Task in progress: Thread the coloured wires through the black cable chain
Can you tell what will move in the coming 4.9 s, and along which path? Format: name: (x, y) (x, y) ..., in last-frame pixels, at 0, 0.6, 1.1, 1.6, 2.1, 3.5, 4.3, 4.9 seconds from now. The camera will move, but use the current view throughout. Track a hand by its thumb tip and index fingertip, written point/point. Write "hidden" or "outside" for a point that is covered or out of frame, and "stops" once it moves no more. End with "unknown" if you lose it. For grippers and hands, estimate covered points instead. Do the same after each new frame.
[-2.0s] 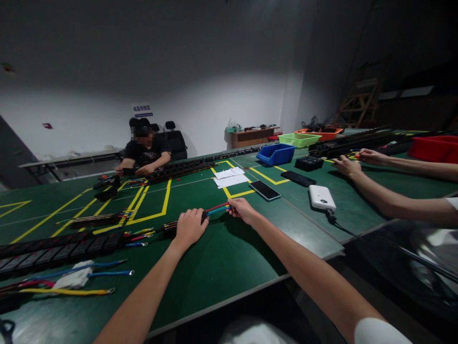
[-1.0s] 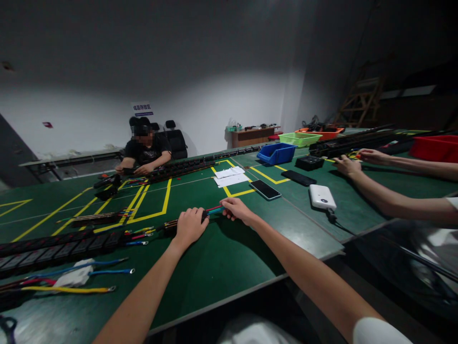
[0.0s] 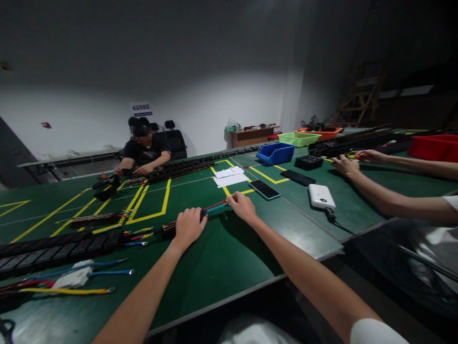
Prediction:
right hand: (228, 197)/(230, 202) (228, 196)/(229, 206) (226, 198)/(226, 200) (227, 201)/(228, 208) (225, 202)/(224, 204) (229, 192)/(226, 193) (230, 189)/(225, 187) (232, 190)/(230, 197)

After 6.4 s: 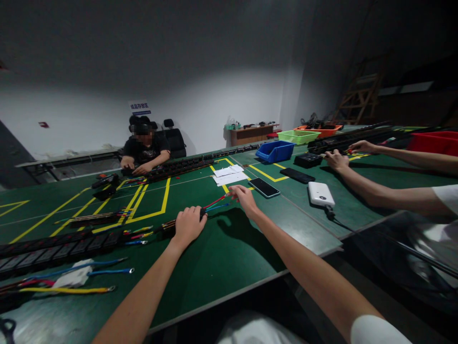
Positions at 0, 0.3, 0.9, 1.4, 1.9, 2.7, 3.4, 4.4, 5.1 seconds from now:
right hand: (232, 187)/(228, 190) (234, 186)/(229, 189) (234, 189)/(229, 192) (235, 189)/(229, 188) (232, 193)/(229, 194) (230, 196)/(222, 188) (230, 201)/(226, 194) stops

